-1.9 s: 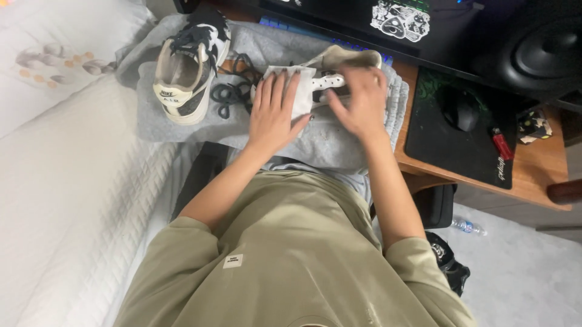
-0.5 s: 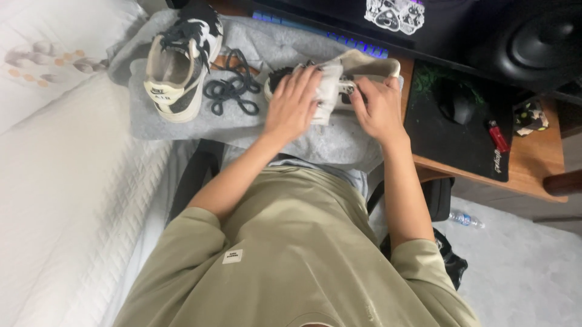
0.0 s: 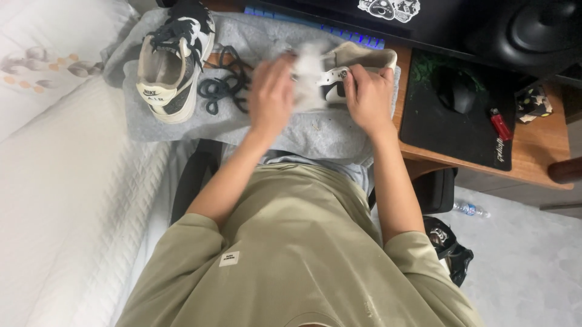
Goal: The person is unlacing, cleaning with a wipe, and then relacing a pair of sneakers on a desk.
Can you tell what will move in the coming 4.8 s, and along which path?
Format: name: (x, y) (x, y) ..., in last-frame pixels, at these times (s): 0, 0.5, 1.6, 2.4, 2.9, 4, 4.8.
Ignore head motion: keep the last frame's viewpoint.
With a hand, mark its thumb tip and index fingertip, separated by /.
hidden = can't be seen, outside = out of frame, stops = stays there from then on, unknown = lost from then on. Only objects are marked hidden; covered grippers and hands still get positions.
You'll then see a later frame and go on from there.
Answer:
unlaced black and white sneaker: (333, 78) (330, 77) (323, 75) (328, 77) (330, 87) (297, 95) (300, 93)
white cleaning wipe: (306, 74) (325, 84) (325, 81) (363, 69) (397, 74) (311, 115) (322, 69)
left hand: (290, 78)/(294, 58) (315, 95)/(318, 78) (335, 97)/(338, 90) (346, 86)/(340, 73) (321, 59)/(301, 71) (285, 46)/(287, 62) (308, 140)/(300, 135)
right hand: (350, 73)/(351, 82) (350, 69)/(350, 80) (353, 68)/(346, 73) (355, 99)/(370, 70) (397, 93)/(407, 77) (321, 133)/(314, 115) (334, 91)/(327, 60)

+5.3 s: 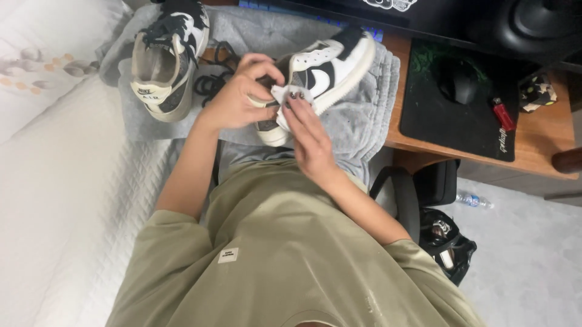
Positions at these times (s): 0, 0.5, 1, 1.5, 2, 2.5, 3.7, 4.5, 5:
unlaced black and white sneaker: (314, 84) (308, 84) (307, 87) (312, 90) (324, 83) (326, 86) (317, 89) (319, 92) (319, 80)
white cleaning wipe: (291, 102) (293, 102) (316, 87) (357, 55) (330, 76) (310, 107) (347, 59) (333, 71) (341, 54)
left hand: (283, 114)/(280, 111) (280, 111)/(281, 105) (284, 113)/(271, 115) (295, 119)/(285, 116) (311, 68)/(297, 93) (313, 81)/(299, 100) (305, 129)/(313, 128) (303, 125)/(309, 126) (301, 110)/(307, 112)
right hand: (296, 127)/(287, 109) (305, 119)/(295, 100) (328, 103)/(320, 82) (365, 75)/(358, 47) (340, 97)/(329, 70) (324, 131)/(308, 104) (367, 67)/(353, 56) (358, 70)/(344, 65) (376, 71)/(356, 58)

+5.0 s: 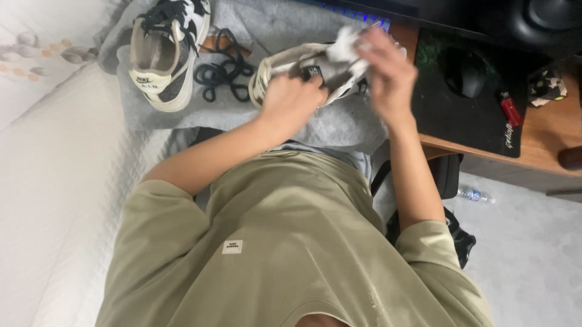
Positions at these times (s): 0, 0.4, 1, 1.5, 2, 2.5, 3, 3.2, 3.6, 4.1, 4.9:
unlaced black and white sneaker: (323, 73) (317, 68) (310, 73) (310, 76) (311, 69) (317, 57) (313, 57) (311, 57) (315, 54) (312, 55) (315, 68)
white cleaning wipe: (346, 45) (375, 42) (291, 64) (350, 59) (349, 45) (324, 43) (357, 33) (374, 34) (346, 44) (315, 36) (320, 66)
left hand: (304, 103)/(310, 105) (285, 78)/(292, 93) (285, 88)/(284, 105) (279, 89)/(283, 103) (280, 82)/(288, 91) (307, 61)/(295, 62) (330, 26)/(319, 20) (338, 15)/(326, 16) (345, 11)/(329, 29) (299, 37)/(297, 36) (291, 61)/(292, 56)
right hand: (381, 64)/(361, 50) (397, 57)/(381, 35) (322, 70)/(304, 59) (376, 69)/(355, 56) (372, 50)/(356, 41) (342, 57)/(328, 46) (365, 48)/(367, 28) (377, 48)/(386, 26) (352, 56)/(349, 34) (332, 55)/(323, 35) (331, 82)/(321, 71)

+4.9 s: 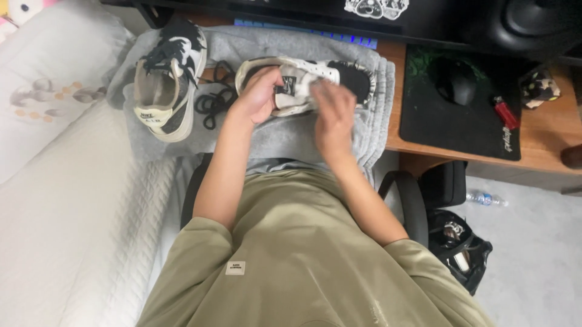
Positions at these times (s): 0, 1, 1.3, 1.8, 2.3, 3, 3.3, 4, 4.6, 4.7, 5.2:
unlaced black and white sneaker: (307, 86) (301, 83) (301, 84) (300, 82) (300, 81) (301, 81) (301, 83) (300, 81) (299, 78) (299, 78) (298, 67)
white cleaning wipe: (309, 86) (311, 84) (283, 87) (293, 83) (303, 81) (298, 82) (293, 84) (329, 98) (306, 111) (306, 111) (318, 87)
left hand: (283, 82)/(284, 77) (280, 72)/(277, 76) (280, 70)/(279, 73) (279, 68)/(280, 75) (276, 63)/(287, 73) (279, 69)/(281, 75) (279, 70)/(282, 75) (283, 68)/(276, 73) (286, 67)/(288, 68) (285, 60)/(304, 55) (287, 91)/(285, 87)
right hand: (321, 100)/(310, 90) (318, 98)/(303, 85) (295, 96)/(283, 72) (310, 89)/(299, 77) (317, 81)/(302, 73) (310, 89)/(304, 80) (310, 95)/(295, 85) (345, 89)/(336, 86) (300, 92)/(301, 47) (298, 89)/(303, 44) (331, 51)/(343, 45)

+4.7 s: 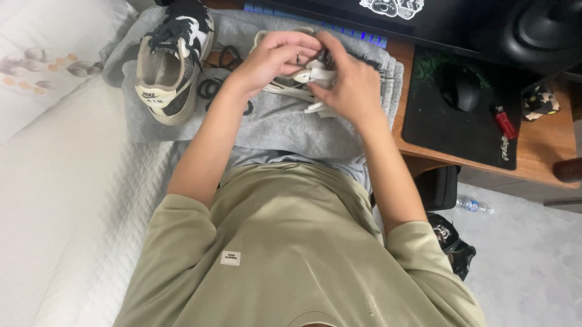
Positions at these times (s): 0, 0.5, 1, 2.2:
unlaced black and white sneaker: (314, 71) (312, 60) (311, 92) (309, 90)
white cleaning wipe: (317, 105) (333, 82) (362, 91) (304, 163)
left hand: (302, 51)/(321, 47) (298, 84)/(297, 79) (314, 118)/(322, 109) (306, 126)/(307, 100)
right hand: (310, 82)/(321, 36) (349, 46)/(363, 41) (349, 56)/(356, 31) (288, 149)/(311, 115)

